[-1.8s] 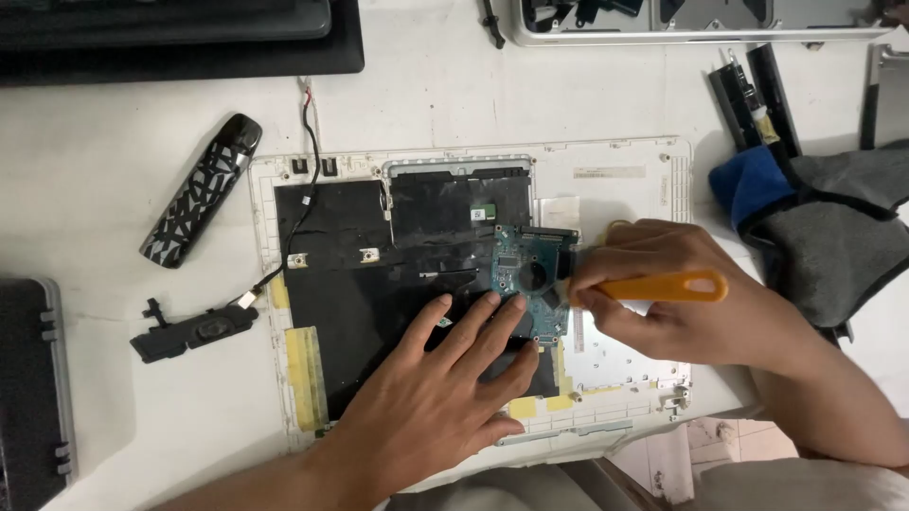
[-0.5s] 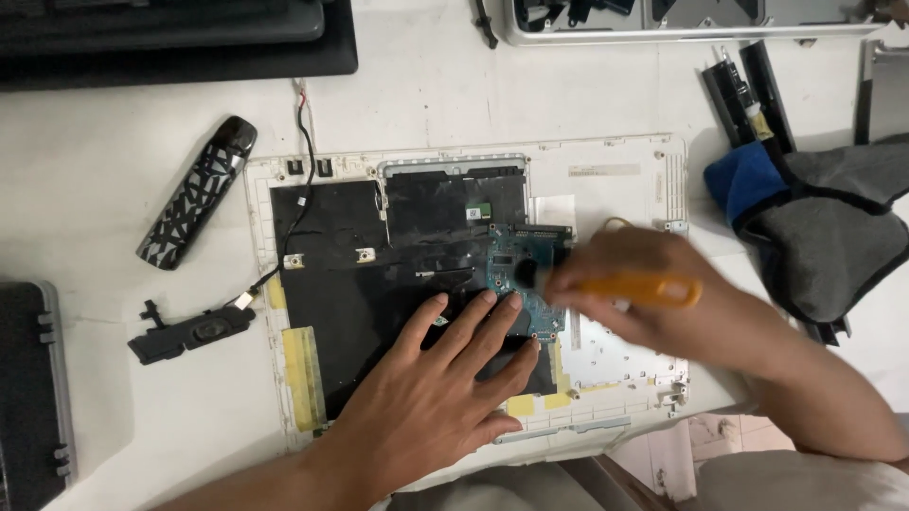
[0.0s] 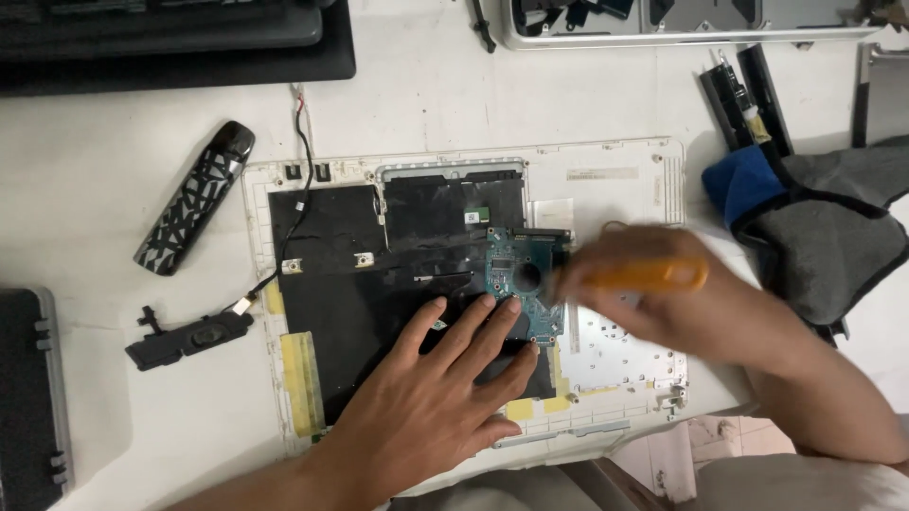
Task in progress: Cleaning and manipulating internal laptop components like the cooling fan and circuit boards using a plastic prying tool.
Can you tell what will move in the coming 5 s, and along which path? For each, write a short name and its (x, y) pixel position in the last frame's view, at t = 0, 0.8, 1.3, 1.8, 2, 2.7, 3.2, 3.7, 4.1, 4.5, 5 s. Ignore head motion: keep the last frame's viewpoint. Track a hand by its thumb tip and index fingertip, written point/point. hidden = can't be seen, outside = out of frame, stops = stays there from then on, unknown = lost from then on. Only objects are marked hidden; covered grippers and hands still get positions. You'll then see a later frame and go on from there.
orange-handled brush: (625, 274) (632, 271) (646, 251) (639, 276) (643, 266) (623, 299) (610, 320) (608, 325) (639, 272) (619, 339) (625, 302)
left hand: (518, 434)/(527, 350) (518, 436)/(532, 344) (521, 431)/(524, 327) (522, 431)/(524, 328) (522, 430)/(524, 327) (518, 431)/(529, 342) stops
right hand: (569, 298)/(559, 293) (573, 275)/(569, 278) (575, 281)/(563, 276) (573, 280)/(568, 279) (575, 273)/(569, 275) (560, 327)/(556, 324) (553, 346)/(554, 340) (553, 352)/(559, 346) (573, 312)/(573, 302) (560, 365)/(556, 358) (558, 324)/(553, 320)

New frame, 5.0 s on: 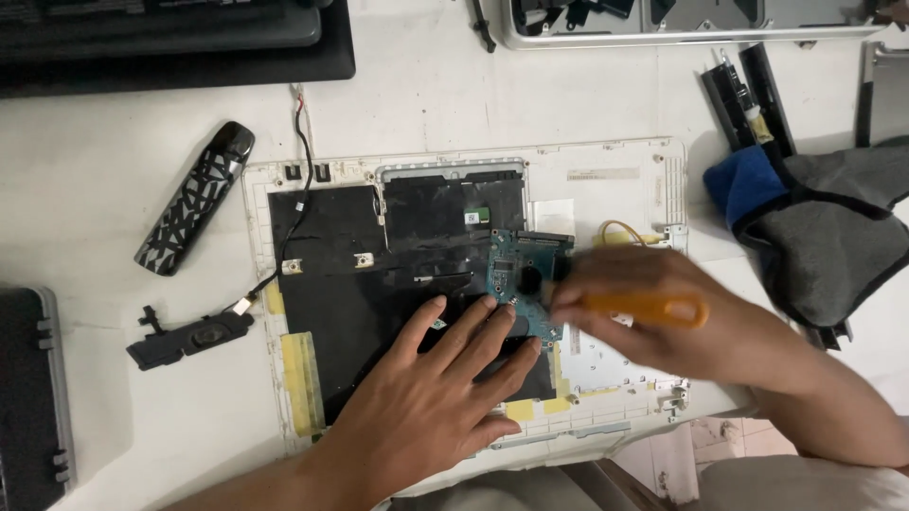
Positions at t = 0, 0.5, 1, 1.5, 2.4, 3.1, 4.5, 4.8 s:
orange-handled brush: (625, 304) (630, 292) (687, 229) (611, 269) (646, 315) (604, 308) (613, 327) (612, 328)
blue circuit board with ribbon cable: (527, 285) (526, 286) (527, 287) (528, 293) (503, 387) (496, 408) (495, 405) (487, 412)
left hand: (516, 434)/(531, 347) (515, 432)/(531, 345) (515, 435)/(530, 347) (525, 438)/(530, 353) (509, 382)/(516, 364) (519, 394)/(536, 384) (514, 393)/(499, 401) (516, 393)/(525, 395)
right hand: (557, 325)/(553, 321) (562, 304)/(557, 307) (608, 217)/(602, 207) (564, 284)/(554, 231) (594, 347)/(552, 339) (575, 332)/(541, 355) (578, 352)/(537, 358) (570, 359)/(542, 380)

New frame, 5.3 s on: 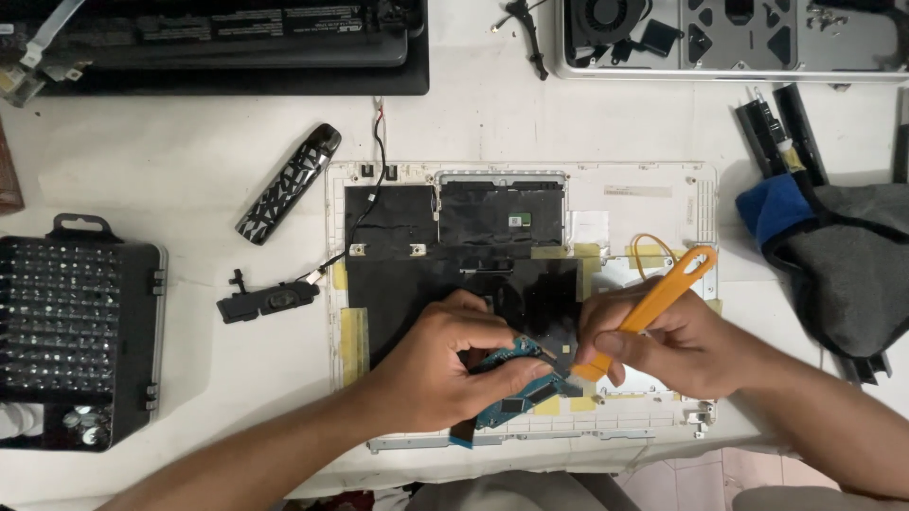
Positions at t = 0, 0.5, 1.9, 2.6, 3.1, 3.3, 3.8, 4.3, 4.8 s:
orange-handled brush: (641, 315) (643, 311) (641, 316) (643, 313) (643, 313) (633, 310) (654, 315) (666, 289) (666, 318)
blue circuit board with ribbon cable: (520, 383) (521, 382) (519, 379) (517, 378) (515, 376) (516, 371) (517, 369) (404, 297) (393, 301)
left hand: (549, 368)/(535, 381) (545, 368)/(526, 380) (543, 364)/(551, 361) (546, 366)/(546, 367) (551, 365)/(553, 367) (554, 369)/(543, 377) (554, 361)/(500, 384) (460, 278)/(473, 258) (630, 130)/(628, 68)
right hand: (599, 337)/(577, 362) (600, 333)/(573, 357) (599, 331)/(560, 335) (598, 333)/(558, 332) (594, 333)/(556, 329) (591, 327)/(557, 340) (601, 330)/(585, 353) (622, 294)/(606, 318) (636, 321)/(636, 334)

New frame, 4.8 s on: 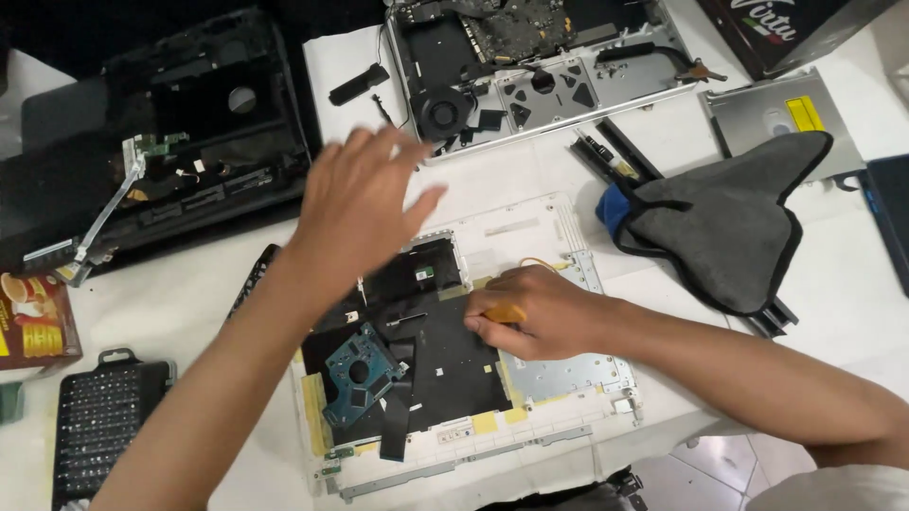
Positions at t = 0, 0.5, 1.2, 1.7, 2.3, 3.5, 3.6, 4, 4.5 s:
orange-handled brush: (500, 314) (501, 330) (547, 270) (495, 286) (501, 283) (482, 326) (501, 301) (483, 333) (561, 245)
black laptop cooling fan: (443, 114) (448, 104) (405, 285) (441, 326) (446, 322) (431, 321) (431, 324) (434, 323) (439, 346)
left hand: (436, 191)/(428, 154) (454, 135)/(445, 75) (398, 290)/(425, 248) (425, 351)/(436, 313) (417, 357)/(412, 341) (424, 355)/(410, 294) (427, 359)/(413, 298) (428, 359)/(416, 298) (431, 359)/(409, 337)
right hand: (470, 320)/(488, 333) (473, 329)/(486, 330) (502, 268)/(492, 279) (455, 302)/(453, 285) (465, 303)/(457, 289) (454, 346)/(451, 333) (460, 314)/(466, 323) (449, 351)/(455, 345) (525, 244)/(532, 242)

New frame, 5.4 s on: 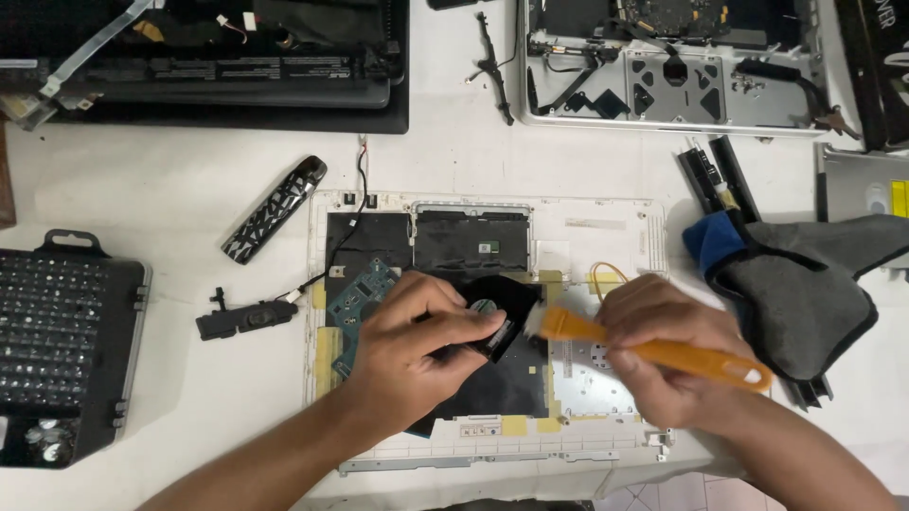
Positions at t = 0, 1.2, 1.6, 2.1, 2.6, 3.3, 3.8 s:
orange-handled brush: (648, 348) (613, 349) (609, 373) (625, 343) (625, 365) (626, 327) (624, 331)
left hand: (493, 323)/(498, 317) (498, 323)/(491, 334) (495, 325)/(495, 326) (490, 363)/(512, 319) (504, 362)/(502, 310) (510, 375)/(499, 297) (509, 373)/(504, 299)
right hand: (618, 345)/(621, 342) (579, 348)/(576, 340) (578, 377)/(560, 357) (590, 342)/(576, 329) (597, 367)/(576, 359) (593, 330)/(581, 315) (585, 337)/(572, 326)

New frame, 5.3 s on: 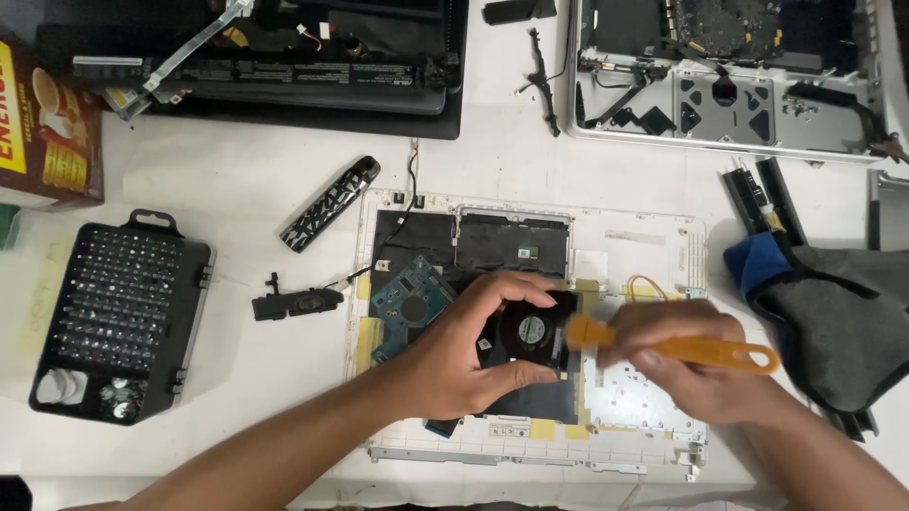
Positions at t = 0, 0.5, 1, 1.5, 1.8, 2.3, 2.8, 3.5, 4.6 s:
orange-handled brush: (670, 346) (669, 340) (673, 343) (669, 339) (665, 356) (674, 352) (678, 343) (662, 309) (608, 349)
black laptop cooling fan: (531, 331) (535, 329) (537, 331) (536, 330) (537, 331) (538, 332) (539, 333) (528, 335) (538, 294)
left hand: (550, 379)/(550, 307) (554, 380)/(553, 307) (553, 378)/(554, 307) (554, 376)/(552, 307) (553, 378)/(553, 309) (555, 379)/(555, 309) (557, 382)/(555, 311) (548, 368)/(550, 317) (521, 313)/(535, 253)
right hand: (634, 351)/(609, 353) (631, 340)/(611, 339) (633, 344)/(616, 349) (629, 336)/(611, 339) (624, 356)/(607, 358) (634, 349)/(617, 352) (639, 343)/(618, 345) (624, 310)/(617, 303) (583, 353)/(546, 328)

